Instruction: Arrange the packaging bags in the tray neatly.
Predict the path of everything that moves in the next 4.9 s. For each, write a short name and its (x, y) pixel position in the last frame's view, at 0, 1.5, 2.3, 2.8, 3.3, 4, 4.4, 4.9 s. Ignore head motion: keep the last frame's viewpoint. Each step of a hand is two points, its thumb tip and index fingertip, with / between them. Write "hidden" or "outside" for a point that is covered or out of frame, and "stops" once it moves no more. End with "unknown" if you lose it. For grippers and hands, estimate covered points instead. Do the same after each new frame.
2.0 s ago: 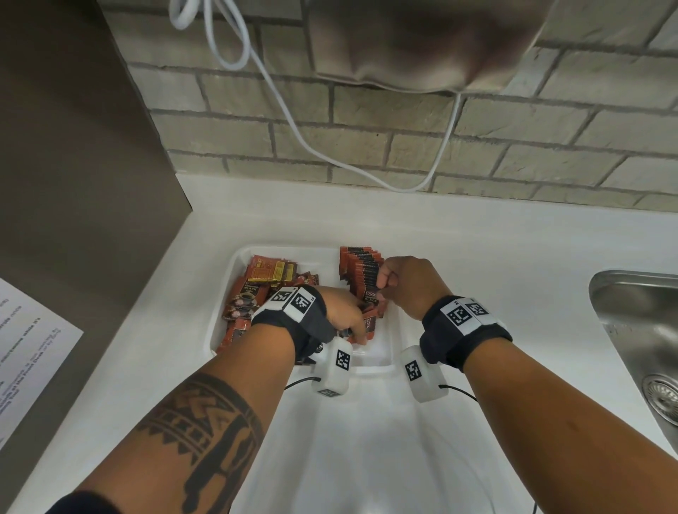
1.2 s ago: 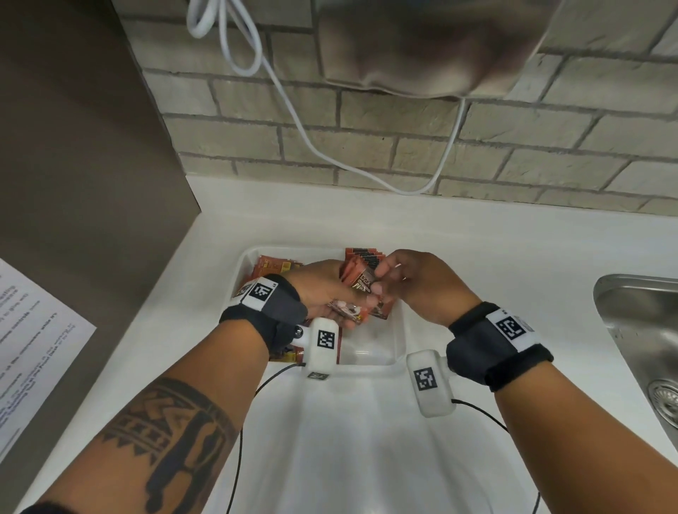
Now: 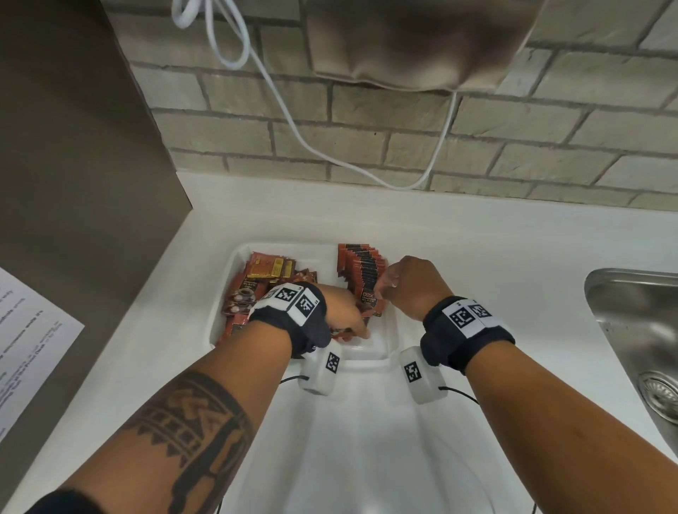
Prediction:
small stack of orange coffee sachets: (358, 321) (349, 297) (327, 288) (358, 327) (361, 326) (360, 322) (361, 322) (344, 293)
orange and black coffee sachet: hidden (355, 280) (369, 292) (369, 301) (372, 302) (371, 302) (371, 303) hidden
left hand: (369, 334)/(352, 335) (368, 303)/(371, 294) (350, 317)/(337, 309) (376, 341)/(351, 336) (379, 332)/(362, 331) (376, 332)/(352, 340) (376, 334)/(354, 341) (362, 305)/(367, 298)
right hand: (385, 287)/(375, 299) (367, 282)/(371, 275) (379, 275)/(380, 275) (383, 291)/(370, 294) (377, 291)/(372, 290) (376, 297)/(372, 288) (377, 296)/(372, 288) (365, 291)/(369, 282)

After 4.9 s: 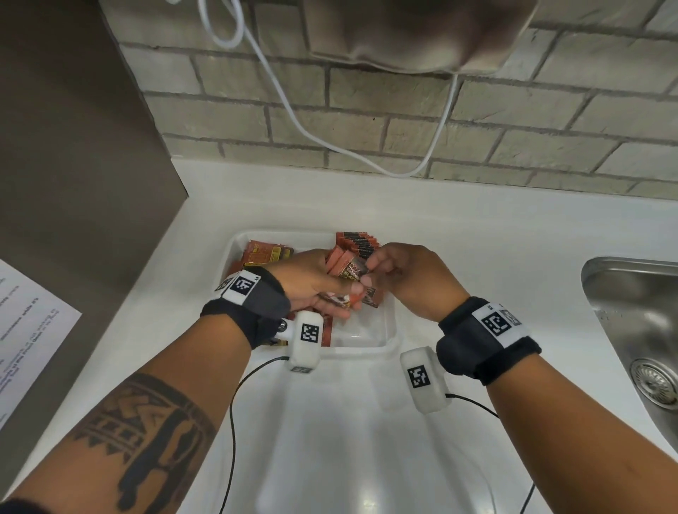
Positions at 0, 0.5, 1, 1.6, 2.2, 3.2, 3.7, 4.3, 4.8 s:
small stack of orange coffee sachets: (342, 281) (328, 297) hidden hidden (343, 303) (348, 307) (359, 317) (360, 315) (342, 301)
orange and black coffee sachet: (351, 270) (366, 287) (369, 296) (369, 295) hidden hidden hidden hidden hidden
left hand: (360, 293)/(364, 285) (331, 313)/(331, 310) (362, 329)/(352, 327) (363, 329)/(352, 327) (353, 314)/(357, 311) (346, 325)/(336, 327) (361, 330)/(345, 335) (362, 330)/(343, 336) (358, 311)/(359, 310)
right hand: (363, 278)/(367, 269) (386, 272)/(378, 278) (385, 280)/(381, 285) (374, 285)/(371, 280) (374, 274)/(372, 276) (380, 282)/(370, 289) (378, 285)/(366, 291) (375, 291)/(367, 286) (367, 278)/(373, 275)

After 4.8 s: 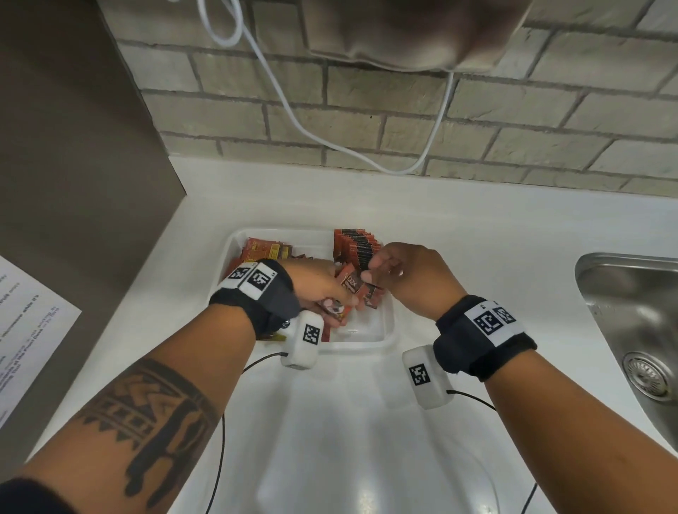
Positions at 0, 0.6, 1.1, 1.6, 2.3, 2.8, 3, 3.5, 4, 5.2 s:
small stack of orange coffee sachets: (341, 297) (315, 281) (353, 313) (359, 312) (359, 307) (359, 308) (360, 311) (364, 312) (363, 312) (342, 303)
orange and black coffee sachet: (351, 283) (363, 285) (363, 295) (366, 294) hidden hidden hidden hidden hidden hidden
left hand: (356, 306)/(358, 306) (327, 302)/(314, 305) (350, 331)/(339, 329) (359, 326)/(343, 330) (354, 325)/(343, 325) (358, 325)/(348, 328) (360, 329)/(347, 328) (364, 329)/(351, 327) (365, 328)/(354, 325) (346, 324)/(348, 319)
right hand: (366, 274)/(371, 271) (384, 268)/(376, 273) (379, 282)/(370, 293) (378, 285)/(368, 286) (378, 288)/(372, 282) (377, 297)/(372, 290) (380, 294)/(372, 290) (383, 291)/(376, 286) (381, 292)/(376, 286) (382, 283)/(379, 290)

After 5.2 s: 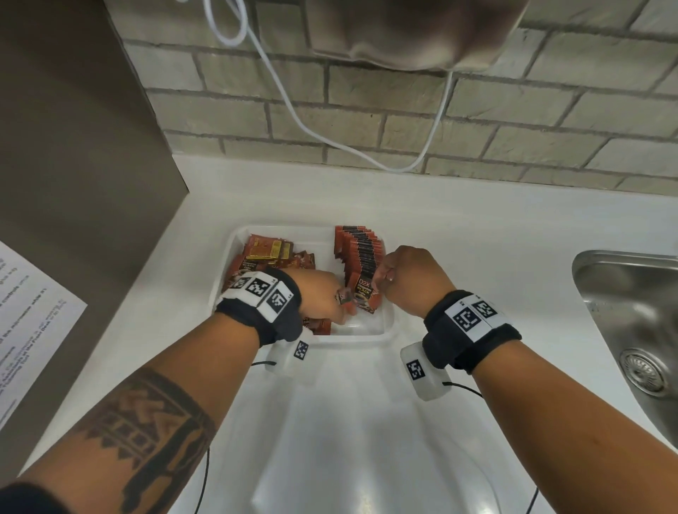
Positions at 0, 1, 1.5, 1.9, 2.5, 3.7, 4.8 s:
small stack of orange coffee sachets: (343, 298) (365, 305) (358, 293) (349, 268) hidden hidden hidden
orange and black coffee sachet: hidden hidden (358, 291) (353, 266) (362, 284) (370, 297) (371, 295)
left hand: (348, 318)/(349, 313) (364, 324)/(353, 326) (351, 314)/(362, 317) (361, 298)/(359, 275) (346, 304)/(317, 299) (361, 323)/(362, 321) (363, 319)/(368, 318)
right hand: (383, 278)/(379, 284) (379, 291)/(374, 284) (376, 275)/(375, 275) (370, 265)/(370, 262) (381, 269)/(378, 273) (377, 296)/(379, 291) (379, 292)/(377, 285)

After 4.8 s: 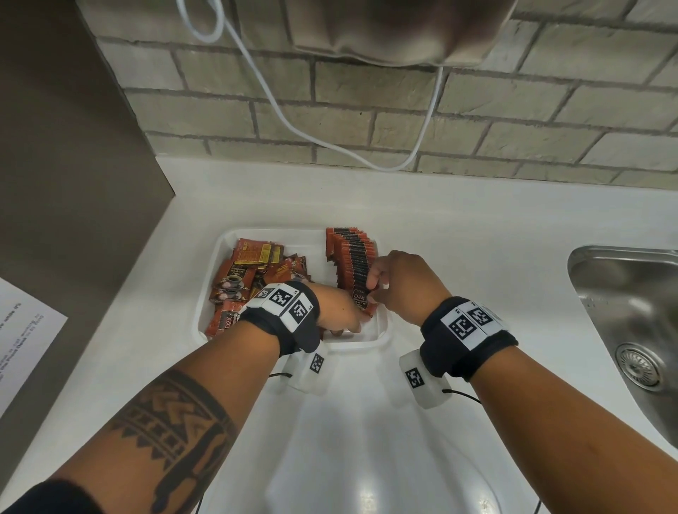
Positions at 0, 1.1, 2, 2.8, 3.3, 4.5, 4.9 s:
handful of orange coffee sachets: hidden hidden hidden (282, 268) (271, 249) (264, 261) (264, 259)
orange sachet with yellow label: hidden hidden hidden hidden hidden (276, 308) (285, 278)
left hand: (355, 324)/(361, 323) (295, 303)/(301, 284) (280, 295)/(301, 286) (275, 280)/(287, 276) (269, 252)/(280, 238) (263, 273)/(269, 261) (262, 263)/(268, 252)
right hand: (371, 297)/(370, 289) (327, 321)/(327, 327) (290, 324)/(299, 310) (291, 322)/(305, 297) (286, 325)/(304, 298) (285, 295)/(300, 301) (288, 264)/(306, 268)

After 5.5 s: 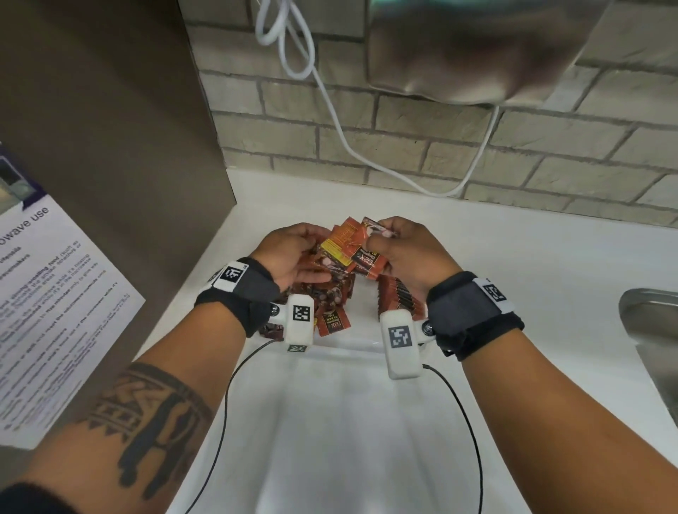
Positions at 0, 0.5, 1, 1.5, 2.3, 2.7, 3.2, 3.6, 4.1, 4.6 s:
handful of orange coffee sachets: (318, 260) (327, 253) (311, 240) (314, 240) (311, 221) (308, 221) (311, 233) (325, 238) (321, 235) (325, 233)
orange sachet with yellow label: (342, 243) (334, 243) (312, 225) (335, 228) (341, 233) (342, 231) (357, 237) (361, 218) (370, 229) (377, 227)
orange and black coffee sachet: (371, 249) (360, 249) (355, 242) (381, 251) (378, 242) (377, 245) (393, 224) (389, 226) stops
left hand: (314, 238)/(332, 238) (339, 245)/(348, 236) (315, 227)/(317, 218) (334, 232)/(326, 215) (327, 218)/(322, 203) (329, 219)/(322, 200) (333, 223)/(327, 213) (349, 233)/(337, 218) (343, 221)/(332, 215) (341, 231)/(337, 213)
right hand: (361, 244)/(366, 237) (351, 245)/(362, 238) (356, 240)/(355, 226) (369, 221)/(370, 218) (372, 240)/(354, 216) (347, 237)/(361, 223) (363, 228)/(369, 206) (357, 227)/(371, 206) (338, 236)/(351, 217) (340, 240)/(353, 216)

